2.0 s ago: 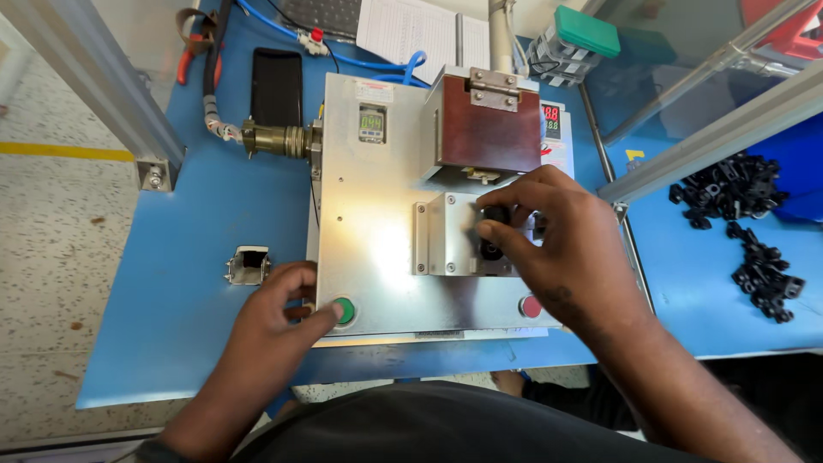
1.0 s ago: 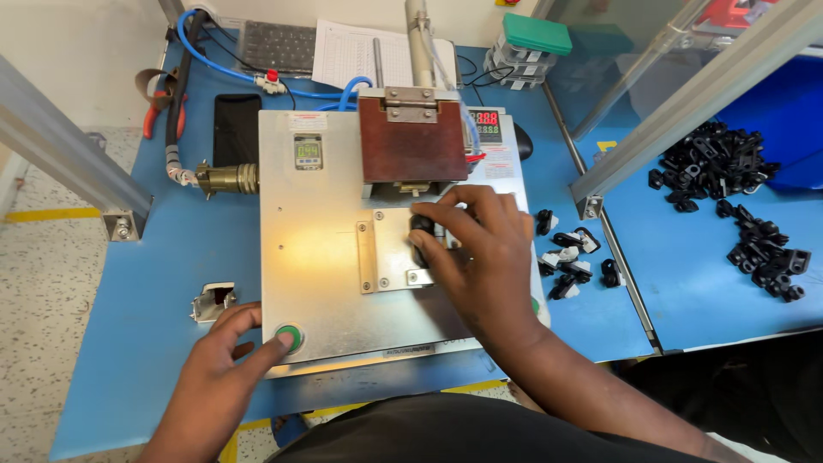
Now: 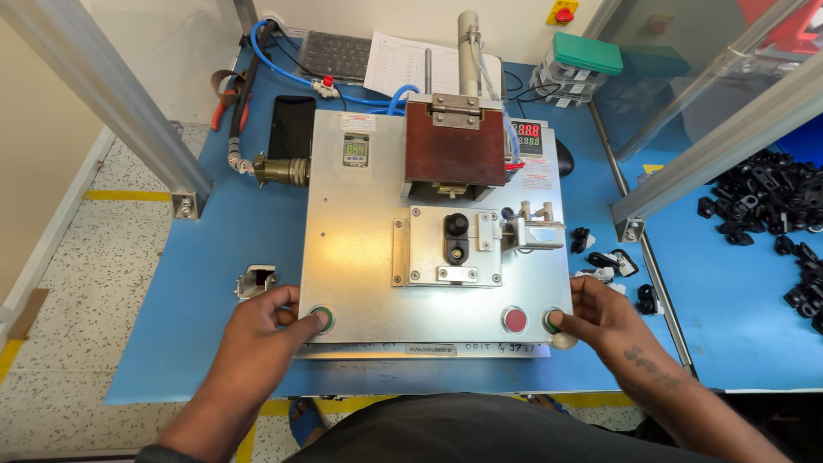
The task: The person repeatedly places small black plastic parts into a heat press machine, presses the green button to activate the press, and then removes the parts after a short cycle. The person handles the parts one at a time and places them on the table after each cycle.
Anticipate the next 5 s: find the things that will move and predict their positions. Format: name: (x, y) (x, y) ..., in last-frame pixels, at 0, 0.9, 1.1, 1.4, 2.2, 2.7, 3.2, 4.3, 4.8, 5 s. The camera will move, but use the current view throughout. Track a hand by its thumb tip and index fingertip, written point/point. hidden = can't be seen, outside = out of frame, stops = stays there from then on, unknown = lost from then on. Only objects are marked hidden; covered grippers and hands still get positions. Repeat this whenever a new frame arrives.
small black plastic part: (455, 239) (475, 246) (476, 247) (473, 245) (462, 240) (462, 240) (462, 240) (273, 290) (282, 317) (276, 319)
small black plastic part: (581, 239) (581, 239) (581, 239) (581, 239) (581, 239) (581, 239) (570, 236) (469, 238) (457, 240) (457, 240)
left hand: (330, 310)/(326, 309) (348, 342)/(335, 308) (348, 347)/(346, 301) (348, 341)/(347, 305) (330, 325)/(325, 314) (316, 319)/(307, 309) (387, 248)/(369, 217) (265, 269)/(269, 272) (330, 314)/(325, 313) (326, 316)/(314, 315)
right hand: (543, 311)/(547, 300) (466, 231)/(466, 216) (466, 230)/(472, 218) (469, 229)/(471, 219) (559, 324)/(564, 327) (540, 314)/(543, 309) (565, 232)/(578, 217) (462, 235)/(457, 209) (543, 297)/(576, 263) (550, 321)/(550, 316)

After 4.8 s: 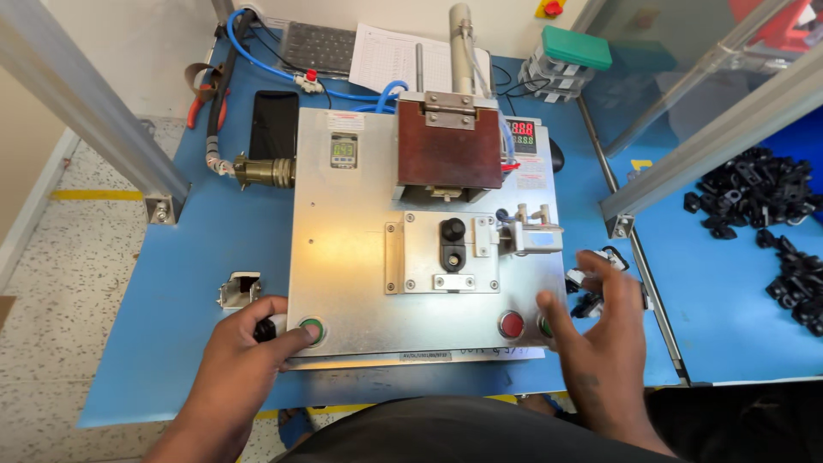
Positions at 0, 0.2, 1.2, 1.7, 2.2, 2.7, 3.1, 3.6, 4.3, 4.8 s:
small black plastic part: (267, 329) (262, 331) (238, 320) (247, 313) (269, 315) (272, 327) (261, 324) (209, 305) (436, 221) (229, 310)
small black plastic part: (453, 244) (453, 244) (455, 243) (458, 244) (456, 245) (451, 246) (451, 246) (451, 246) (455, 245) (259, 303)
small black plastic part: hidden hidden hidden hidden hidden hidden hidden (574, 282) (566, 243) (458, 244)
left hand: (319, 324)/(313, 322) (314, 326)/(301, 324) (246, 304)/(265, 292) (265, 301)/(282, 297) (303, 319)/(305, 314) (323, 327)/(310, 326) (309, 329)/(293, 326) (269, 304)/(242, 289) (474, 228)/(454, 211) (284, 296)/(277, 295)
right hand: (538, 301)/(570, 265) (544, 324)/(543, 319) (457, 232)/(455, 214) (459, 228)/(468, 220) (458, 233)/(463, 223) (547, 321)/(558, 318) (542, 319)/(537, 311) (559, 289)/(563, 273) (583, 246)/(579, 221) (450, 240)/(441, 213)

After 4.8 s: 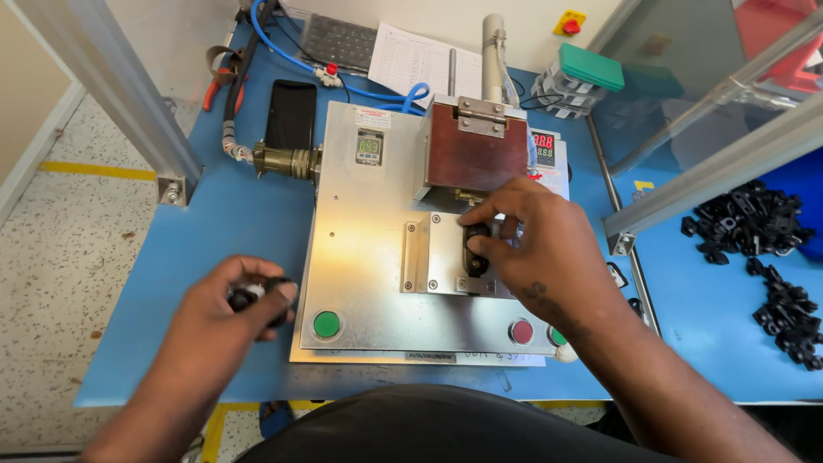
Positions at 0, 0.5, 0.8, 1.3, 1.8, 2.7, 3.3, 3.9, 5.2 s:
small black plastic part: (242, 298) (274, 311) (260, 307) (251, 310) (224, 324) (273, 313) (255, 315) (220, 317) (224, 272)
small black plastic part: (271, 293) (287, 302) (278, 302) (272, 301) (255, 307) (292, 313) (275, 311) (242, 311) (242, 267)
small black plastic part: (476, 250) (468, 250) (468, 250) (468, 250) (478, 247) (475, 251) (471, 251) (471, 251) (274, 270)
small black plastic part: (636, 313) (636, 313) (636, 313) (636, 313) (636, 313) (636, 313) (636, 313) (636, 313) (479, 249)
left hand: (297, 288)/(288, 286) (329, 321)/(311, 309) (317, 325)/(308, 296) (302, 306)/(299, 299) (286, 307)/(278, 303) (336, 327)/(322, 319) (320, 326)/(300, 320) (287, 327)/(263, 318) (280, 259)/(266, 251)
right hand: (470, 246)/(463, 219) (551, 308)/(583, 286) (545, 331)/(548, 324) (565, 286)/(580, 258) (481, 236)/(476, 219) (482, 238)/(484, 219) (546, 333)/(545, 330) (545, 329)/(538, 321) (489, 241)/(480, 216)

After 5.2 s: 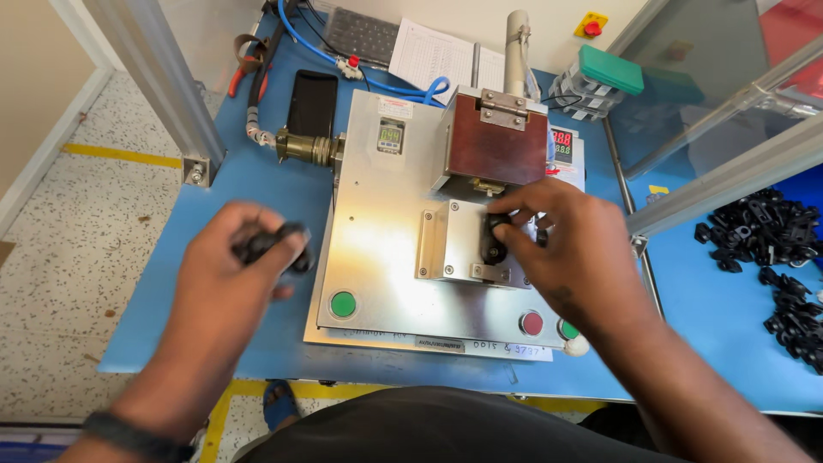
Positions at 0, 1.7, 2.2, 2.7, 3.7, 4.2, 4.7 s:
right hand: (505, 231)/(498, 206) (495, 225)/(492, 210) (495, 224)/(500, 217) (493, 226)/(497, 215) (556, 328)/(552, 326) (550, 324)/(551, 321) (586, 340)/(595, 321)

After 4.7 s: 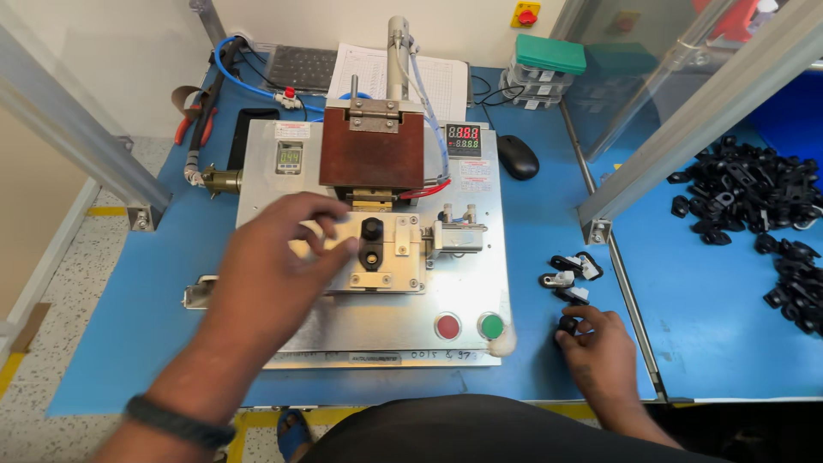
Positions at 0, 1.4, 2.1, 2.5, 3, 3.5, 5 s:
small black plastic part: (372, 244) (196, 346) (224, 332) (228, 325) (224, 324) (218, 331) hidden
small black plastic part: (570, 327) (487, 333) (419, 258) (425, 247) (414, 251) (400, 249) (406, 246)
left hand: (358, 251)/(345, 214) (200, 302)/(208, 298) (273, 326)/(271, 328) (276, 324)/(273, 327) (269, 325)/(271, 323) (267, 328)/(263, 328) outside
right hand: (558, 336)/(568, 315) (463, 325)/(472, 302) (381, 247)/(385, 226) (381, 239)/(378, 214) (383, 240)/(378, 217) (502, 312)/(518, 296) (392, 231)/(394, 219)

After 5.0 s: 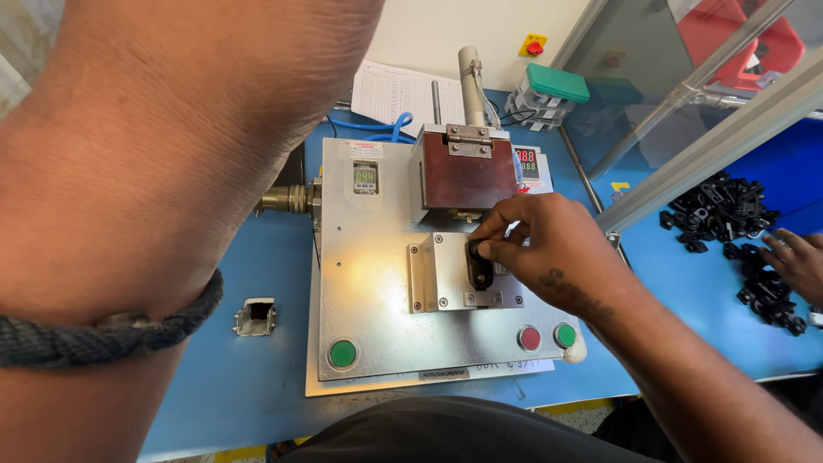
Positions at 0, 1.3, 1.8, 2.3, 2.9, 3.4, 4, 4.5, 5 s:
small black plastic part: hidden (281, 358) (248, 349) (423, 263) (243, 269) (283, 349) (274, 345) (265, 381) (268, 368)
small black plastic part: (480, 264) (473, 265) (473, 265) (472, 264) (283, 270) (301, 338) (291, 338) (277, 345) (284, 354)
small black plastic part: (601, 302) (601, 302) (602, 306) (603, 309) (483, 262) stops
left hand: (400, 40)/outside (327, 350)/(312, 351) (308, 352)/(272, 330) (472, 271)/(449, 233) (281, 244)/(282, 246) (350, 342)/(329, 336) (329, 353)/(311, 343) (288, 323)/(292, 324) (310, 344)/(312, 347)
right hand: (482, 251)/(479, 239) (549, 332)/(548, 331) (564, 312)/(565, 307) (608, 312)/(599, 299) (491, 264)/(479, 235) (503, 278)/(515, 228) (549, 332)/(548, 328) (501, 260)/(496, 227) (478, 248)/(479, 238)

